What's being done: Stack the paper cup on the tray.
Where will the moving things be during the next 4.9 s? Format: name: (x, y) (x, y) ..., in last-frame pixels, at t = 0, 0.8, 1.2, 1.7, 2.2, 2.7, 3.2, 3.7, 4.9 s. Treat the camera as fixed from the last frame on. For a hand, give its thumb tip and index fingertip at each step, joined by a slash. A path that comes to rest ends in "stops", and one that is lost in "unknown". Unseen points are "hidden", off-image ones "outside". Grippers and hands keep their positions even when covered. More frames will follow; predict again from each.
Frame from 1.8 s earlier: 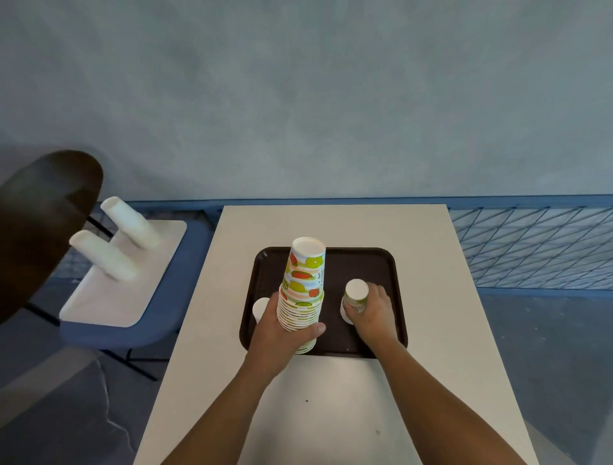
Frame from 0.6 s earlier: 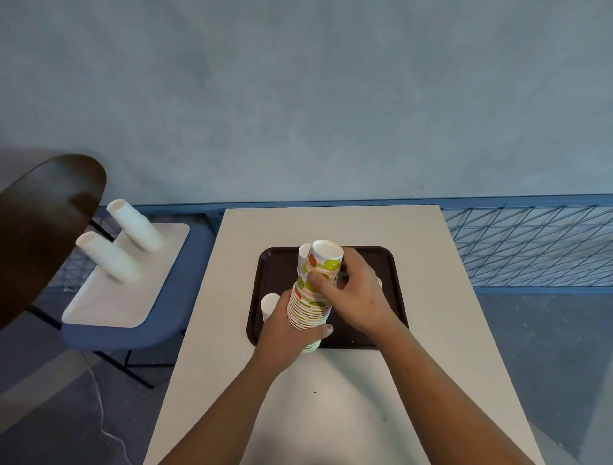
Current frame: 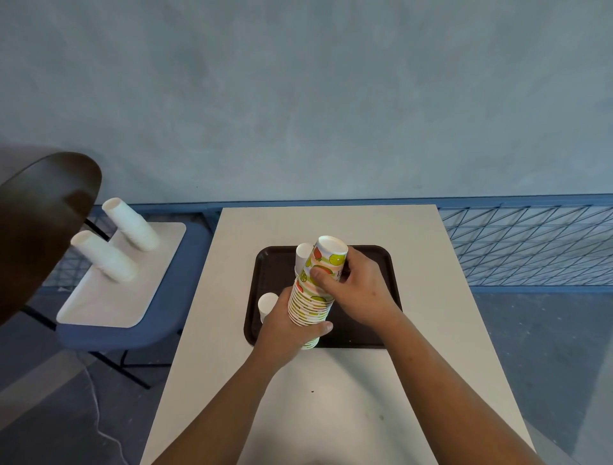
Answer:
stack of fruit-patterned paper cups: (315, 288) (317, 296) (318, 294) (319, 294) (318, 294) (323, 296) (324, 294) (328, 293) (319, 302)
left hand: (331, 327)/(310, 295) (335, 329)/(314, 295) (336, 325)/(314, 291) (338, 325)/(315, 291) (335, 326)/(313, 292) (342, 331)/(319, 295) (343, 332)/(322, 299) (341, 330)/(318, 300) (337, 327)/(316, 298)
right hand: (314, 268)/(324, 253) (374, 231)/(365, 240) (402, 251)/(401, 256) (358, 284)/(376, 274) (361, 288)/(380, 265) (319, 288)/(326, 273) (320, 285)/(328, 265) (342, 262)/(348, 258) (359, 293)/(384, 273)

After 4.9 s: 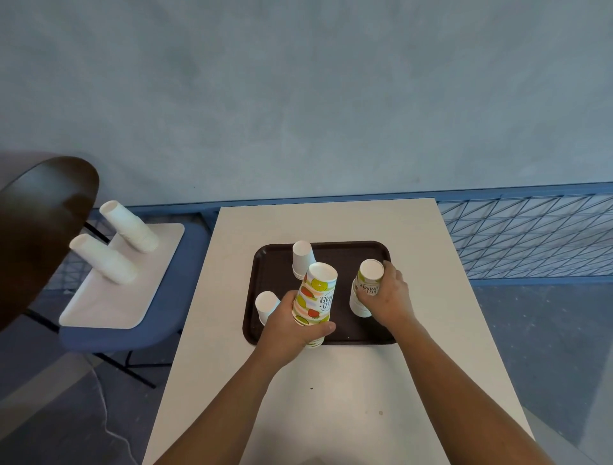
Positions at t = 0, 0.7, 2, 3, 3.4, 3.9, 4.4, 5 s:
stack of fruit-patterned paper cups: (314, 299) (324, 295) (327, 294) (339, 260) (367, 254) (368, 256) (372, 246) (374, 269)
left hand: (333, 325)/(311, 296) (346, 338)/(323, 300) (346, 323)/(324, 294) (359, 284)/(341, 261) (384, 285)/(365, 247) (378, 281)/(365, 248) (397, 268)/(373, 242) (376, 293)/(339, 242)
right hand: (356, 290)/(381, 268) (314, 295)/(328, 281) (379, 239)/(375, 245) (364, 255)/(375, 234) (365, 244)/(369, 240) (436, 224)/(428, 227) (473, 251)/(467, 253) (365, 256)/(380, 241)

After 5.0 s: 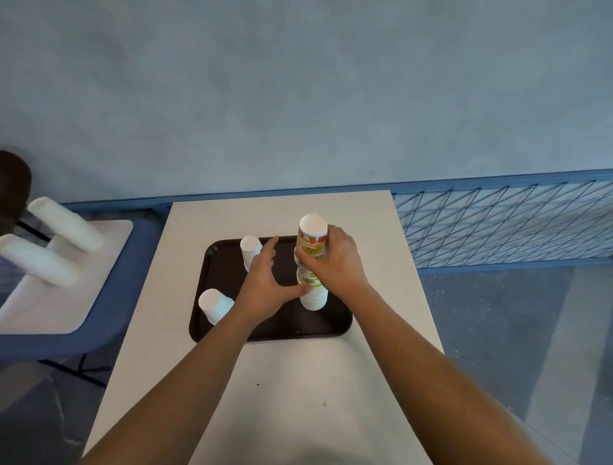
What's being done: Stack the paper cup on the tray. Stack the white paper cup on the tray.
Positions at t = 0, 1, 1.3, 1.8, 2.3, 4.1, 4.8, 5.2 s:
stack of fruit-patterned paper cups: (312, 264) (326, 273) stops
stack of white paper cups: (38, 261) (38, 261) (38, 261) (38, 261) (38, 261) (47, 282) (40, 276) (48, 286)
left hand: (310, 287)/(275, 237) (235, 313)/(210, 275) (151, 341)/(139, 309) (20, 355)/(16, 324) outside (55, 297)/(54, 286) (32, 299)/(31, 279) (33, 317)/(38, 290)
right hand: (298, 251)/(316, 235) (314, 308)/(326, 298) (228, 331)/(227, 329) (71, 347)/(81, 335) (47, 303)/(58, 292) outside/(26, 262) outside/(34, 248) outside/(36, 260)

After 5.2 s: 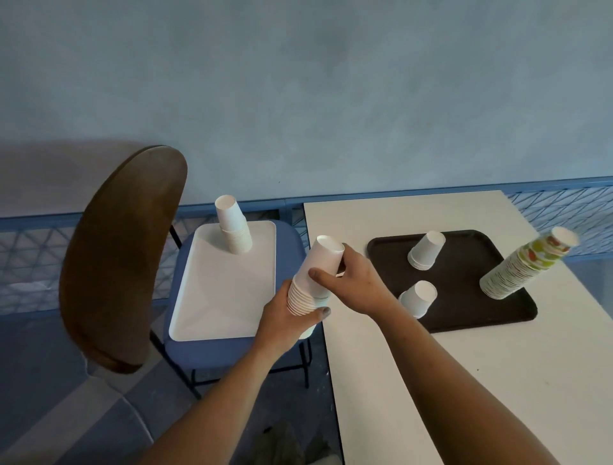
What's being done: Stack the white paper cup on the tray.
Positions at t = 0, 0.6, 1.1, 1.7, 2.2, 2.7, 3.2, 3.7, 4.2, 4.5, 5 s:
stack of white paper cups: (313, 281) (465, 347) (479, 334) (437, 311) (465, 280) (451, 262) (435, 249) (462, 247) (482, 250) (490, 250) (490, 253)
left hand: (329, 310)/(307, 285) (498, 399)/(449, 351) (498, 379)/(458, 332) (473, 345)/(438, 308) (518, 301)/(459, 277) (490, 278)/(450, 260) (468, 262)/(436, 249) (490, 268)/(458, 248) (516, 280)/(476, 260) (521, 280)/(485, 260) (520, 282)/(481, 263)
right hand: (312, 270)/(325, 253) (503, 337)/(503, 321) (544, 302)/(532, 288) (564, 262)/(568, 271) (567, 231)/(555, 234) (485, 207)/(493, 207) (439, 253)/(448, 233) (483, 232)/(471, 221) (507, 243)/(495, 227) (515, 242)/(507, 228) (520, 226)/(516, 221)

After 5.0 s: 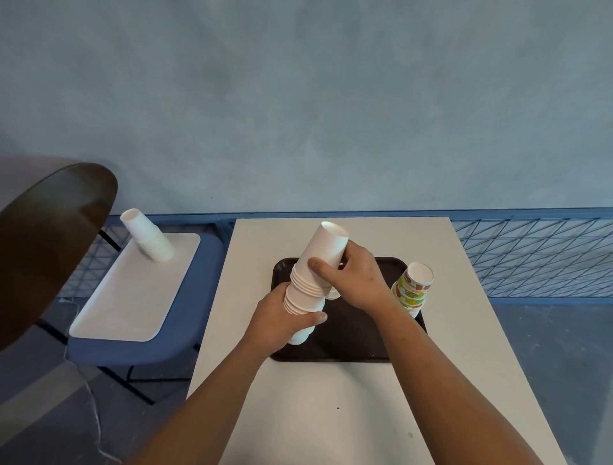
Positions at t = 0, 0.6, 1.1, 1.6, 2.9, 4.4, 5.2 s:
stack of white paper cups: (310, 283) (305, 284) (302, 281) (295, 279) (307, 278) (304, 263) (308, 248)
left hand: (325, 316)/(307, 291) (316, 308)/(298, 287) (312, 303)/(294, 282) (308, 303)/(291, 286) (320, 309)/(303, 279) (322, 281)/(306, 257) (317, 258)/(303, 242)
right hand: (312, 257)/(325, 251) (328, 236)/(336, 238) (326, 234)/(334, 236) (358, 216)/(362, 222) (303, 270)/(314, 261) (299, 264)/(305, 252) (375, 234)/(388, 232)

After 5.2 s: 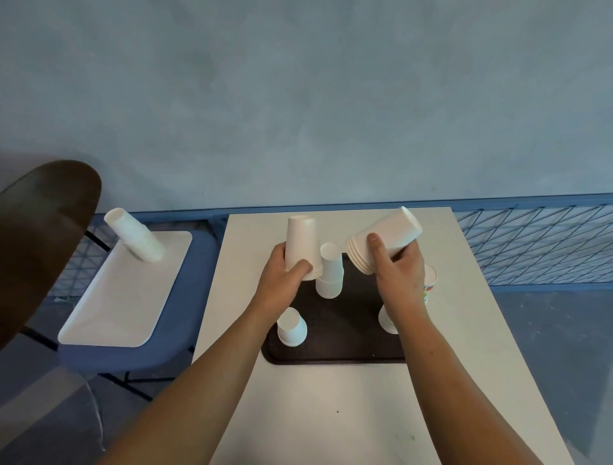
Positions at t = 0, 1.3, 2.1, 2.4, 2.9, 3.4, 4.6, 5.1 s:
stack of white paper cups: (303, 248) (330, 266) stops
stack of white paper cups: (134, 235) (134, 235) (134, 235) (134, 235) (134, 235) (134, 235) (139, 275) (140, 278)
left hand: (312, 261)/(297, 242) (313, 276)/(293, 240) (192, 349)/(172, 318) (99, 361)/(81, 328) (34, 322)/outside (65, 251)/(36, 227) (118, 266)/(115, 266) (125, 283)/(123, 264)
right hand: (373, 234)/(388, 231) (317, 275)/(345, 245) (236, 338)/(248, 301) (139, 358)/(160, 320) (72, 352)/(104, 305) (84, 298)/(112, 265) (92, 272)/(114, 250) (77, 271)/(108, 256)

